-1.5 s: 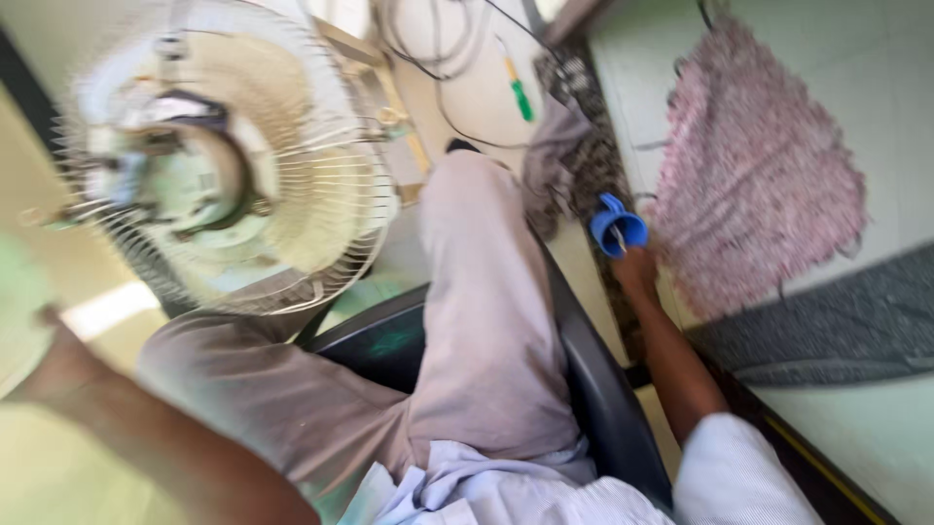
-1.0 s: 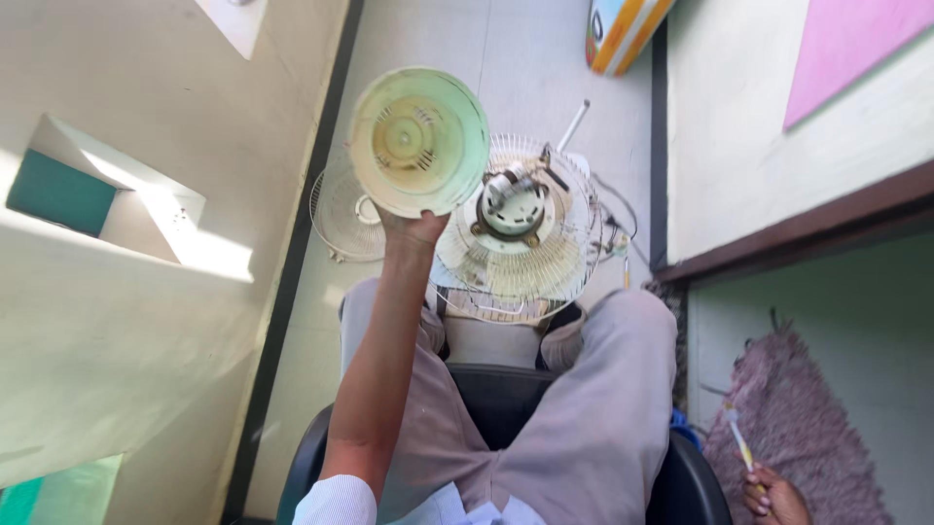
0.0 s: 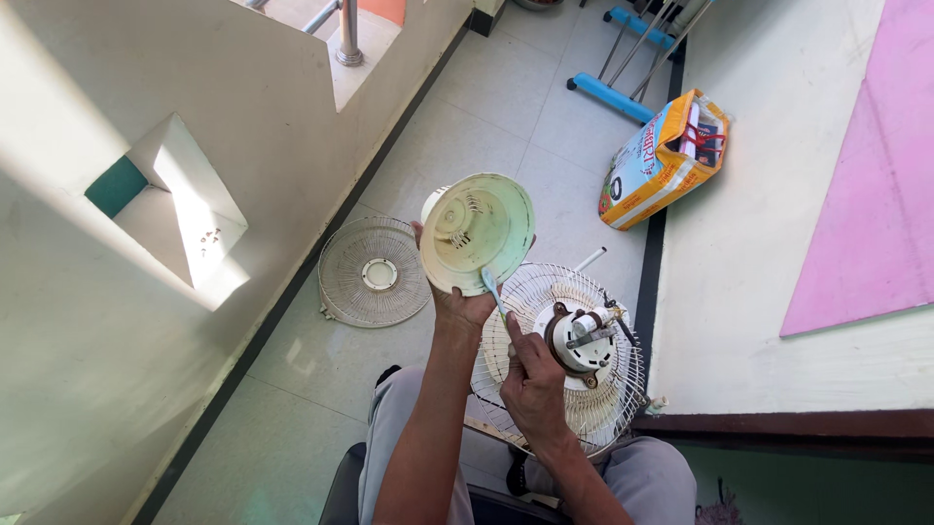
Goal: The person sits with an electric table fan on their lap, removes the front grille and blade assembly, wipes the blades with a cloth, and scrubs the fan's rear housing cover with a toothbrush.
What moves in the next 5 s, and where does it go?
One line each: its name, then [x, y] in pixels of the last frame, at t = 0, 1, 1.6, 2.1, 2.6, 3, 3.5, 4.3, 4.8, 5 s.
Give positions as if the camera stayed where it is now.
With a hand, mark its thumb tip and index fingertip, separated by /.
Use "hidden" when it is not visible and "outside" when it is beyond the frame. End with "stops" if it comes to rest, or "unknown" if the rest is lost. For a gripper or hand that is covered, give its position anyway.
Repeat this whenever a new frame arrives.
cream plastic fan motor cover: [476, 233] [557, 276] [556, 281] [565, 299] [536, 355] [552, 360] [528, 428] [517, 410] [560, 420] [574, 399]
yellow and white toothbrush: [502, 308] [571, 344] [568, 350] [580, 351] [553, 425] [588, 397] [571, 458] [565, 441] [628, 392] [624, 378]
left hand: [416, 228]/[467, 205] [506, 243]/[556, 235] [510, 254]/[553, 249] [520, 268]/[558, 263] [489, 325]/[535, 316] [501, 338]/[542, 322] [478, 408]/[513, 389] [475, 380]/[511, 372] [513, 366]/[555, 374] [520, 363]/[564, 364]
right hand: [516, 348]/[511, 309] [572, 398]/[571, 353] [578, 405]/[580, 357] [579, 414]/[586, 366] [572, 486]/[571, 432] [579, 479]/[595, 421] outside/[584, 468] [583, 483]/[577, 437] [612, 409]/[620, 390] [613, 391]/[616, 390]

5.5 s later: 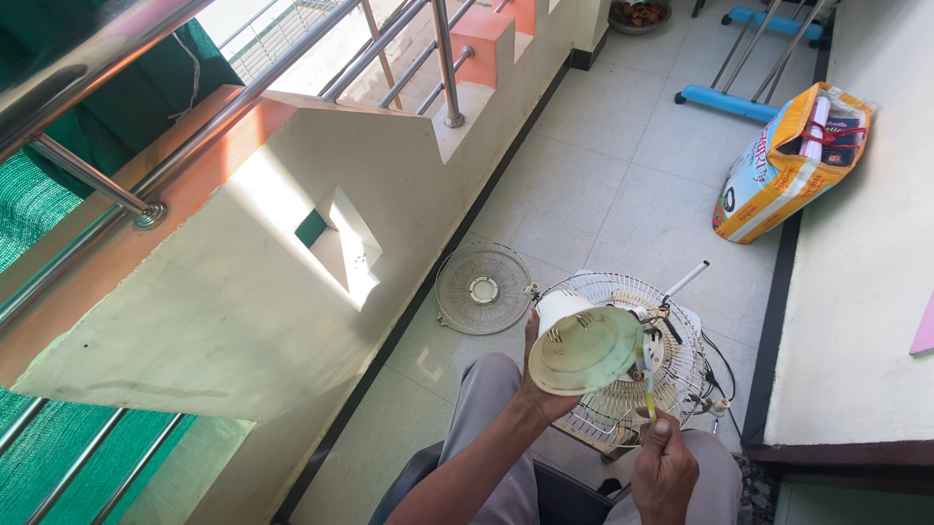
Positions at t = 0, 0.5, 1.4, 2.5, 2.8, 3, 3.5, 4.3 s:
cream plastic fan motor cover: [582, 346] [599, 347] [595, 344] [573, 325] [563, 335] [562, 344] [560, 383] [562, 372]
yellow and white toothbrush: [649, 386] [640, 396] [637, 396] [621, 375] [628, 360] [612, 379] [607, 400] [607, 395]
left hand: [529, 314]/[588, 315] [545, 317]/[588, 316] [547, 314]/[588, 315] [522, 301]/[571, 296] [529, 318]/[562, 311] [518, 327]/[556, 320] [512, 364]/[554, 357] [514, 352]/[550, 349]
right hand: [658, 416]/[643, 409] [639, 428]/[641, 425] [638, 429]/[636, 425] [632, 406]/[638, 400] [633, 394]/[639, 384] [626, 403]/[630, 393] [620, 419]/[621, 410] [620, 415]/[626, 407]

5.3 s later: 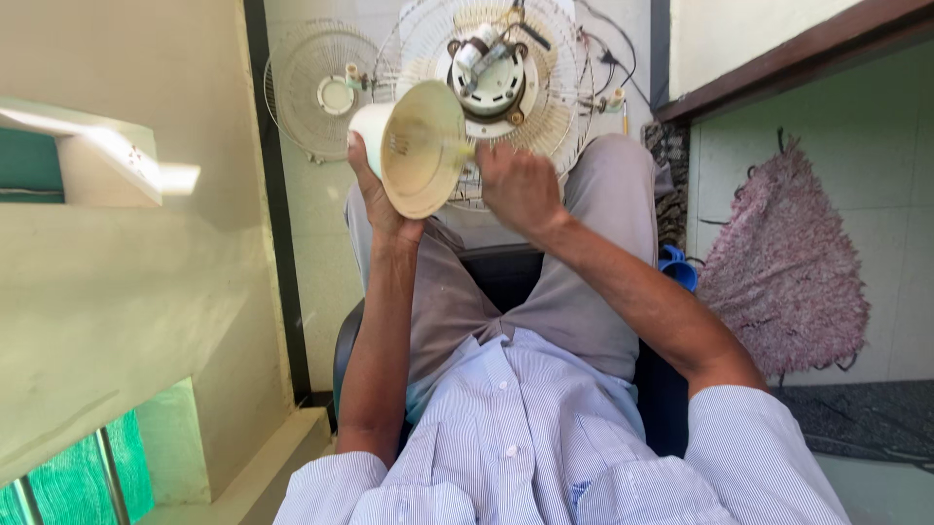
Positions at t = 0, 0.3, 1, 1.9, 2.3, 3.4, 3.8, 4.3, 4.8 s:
cream plastic fan motor cover: [414, 149] [415, 141] [428, 141] [432, 142] [432, 136] [431, 138] [432, 144] [422, 149] [444, 143]
yellow and white toothbrush: [452, 146] [449, 124] [453, 140] [444, 166] [450, 159] [453, 147] [456, 147] [455, 163] [477, 133]
left hand: [349, 142]/[394, 114] [346, 129]/[391, 102] [359, 122]/[402, 100] [367, 128]/[407, 102] [368, 121]/[414, 95] [360, 124]/[401, 96] [361, 129]/[401, 98] [356, 141]/[401, 107] [375, 132]/[418, 102]
right hand: [476, 160]/[486, 151] [492, 145]/[459, 111] [480, 170]/[450, 134] [484, 189]/[449, 148] [493, 182]/[458, 144] [483, 187]/[451, 141] [491, 185]/[459, 144] [491, 207]/[463, 170] [506, 183]/[476, 141]

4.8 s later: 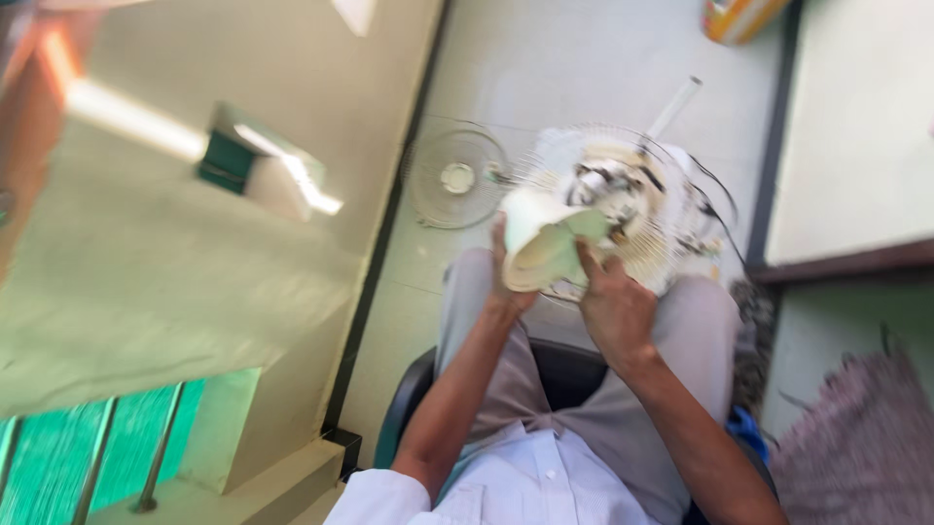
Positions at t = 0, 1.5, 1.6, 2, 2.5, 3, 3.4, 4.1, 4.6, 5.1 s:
cream plastic fan motor cover: [547, 241] [577, 242] [562, 239] [543, 251] [531, 257] [535, 223] [531, 225] [543, 228] [527, 242] [521, 242]
yellow and white toothbrush: [579, 241] [595, 233] [592, 239] [586, 271] [623, 269] [588, 284] [580, 249] [550, 230] [564, 230] [563, 237]
left hand: [495, 216]/[536, 203] [516, 220]/[560, 207] [504, 224]/[553, 208] [489, 249]/[527, 231] [473, 255]/[517, 234] [476, 220]/[517, 199] [474, 223]/[516, 202] [485, 208]/[536, 201] [481, 205]/[533, 209] [473, 208]/[520, 207]
right hand: [592, 289]/[576, 247] [621, 284]/[601, 240] [619, 280]/[601, 241] [602, 301]/[595, 272] [636, 290]/[621, 293] [594, 305]/[600, 289] [596, 291]/[588, 257] [571, 275]/[556, 235] [574, 268]/[562, 225] [566, 261]/[555, 226]

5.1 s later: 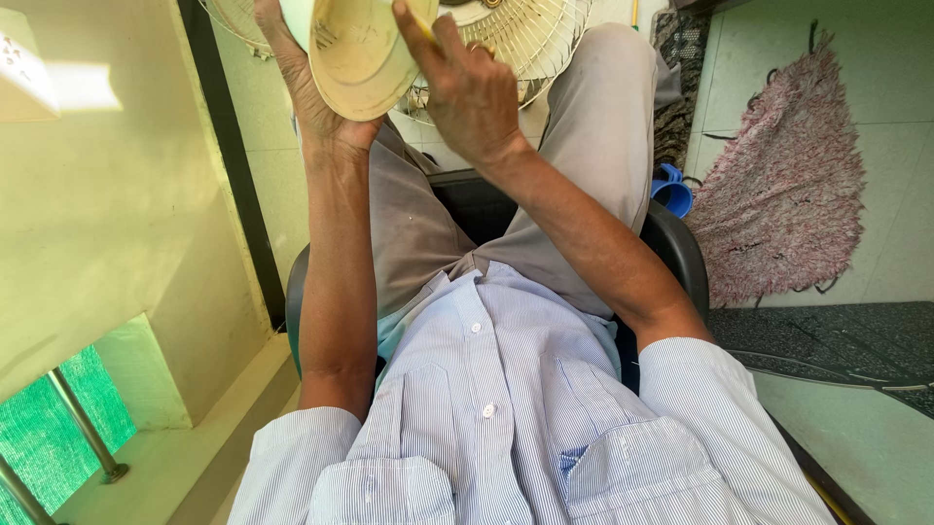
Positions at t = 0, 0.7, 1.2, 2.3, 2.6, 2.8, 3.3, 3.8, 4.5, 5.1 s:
cream plastic fan motor cover: [362, 51] [359, 43] [344, 19] outside outside outside outside outside outside [401, 11]
yellow and white toothbrush: [419, 22] [407, 11] [384, 21] outside [399, 33] [383, 16] [407, 46] [429, 60] [434, 46] [443, 30]
left hand: [255, 15]/outside [238, 9]/outside outside outside outside outside [254, 7]/outside outside [313, 4]/outside [314, 28]/outside
right hand: [437, 59]/[399, 7] [437, 69]/[395, 2] [435, 85]/[391, 19] [444, 56]/outside [443, 88]/[400, 30] [439, 84]/[399, 21] [439, 82]/[393, 26] [459, 98]/[415, 39] [464, 85]/[424, 22] [466, 85]/[426, 29]

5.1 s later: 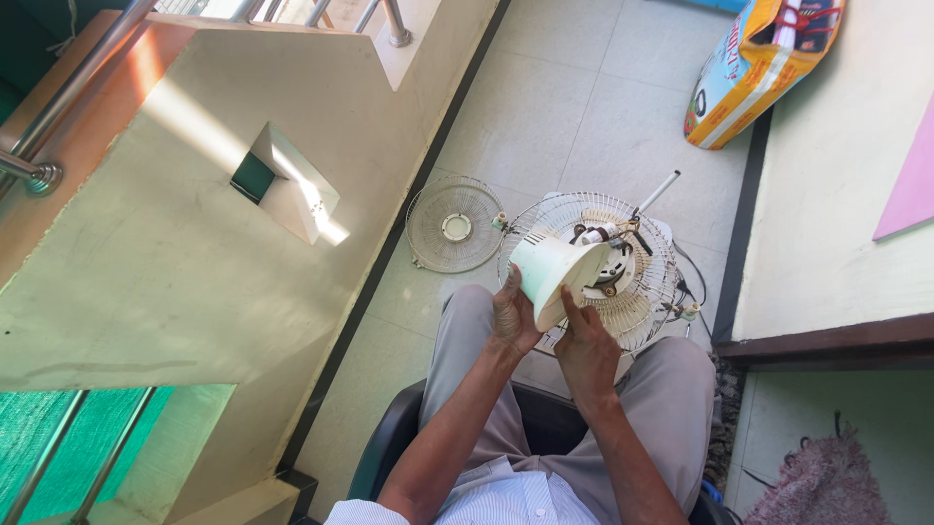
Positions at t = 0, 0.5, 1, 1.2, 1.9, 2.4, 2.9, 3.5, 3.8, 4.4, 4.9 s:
cream plastic fan motor cover: [556, 277] [545, 266] [559, 277] [555, 269] [547, 273] [552, 273] [546, 270] [546, 273] [534, 271] stops
yellow and white toothbrush: [571, 296] hidden hidden hidden [554, 298] [572, 275] [556, 284] [561, 280] [541, 297] [563, 277] [565, 290]
left hand: [509, 265]/[544, 253] [503, 251]/[537, 241] [521, 255]/[550, 251] [519, 255]/[549, 249] [510, 254]/[544, 249] [502, 248]/[541, 243] [500, 244]/[536, 239] [498, 249]/[532, 244] [483, 252]/[524, 245] [488, 245]/[517, 240] [494, 239]/[523, 234]

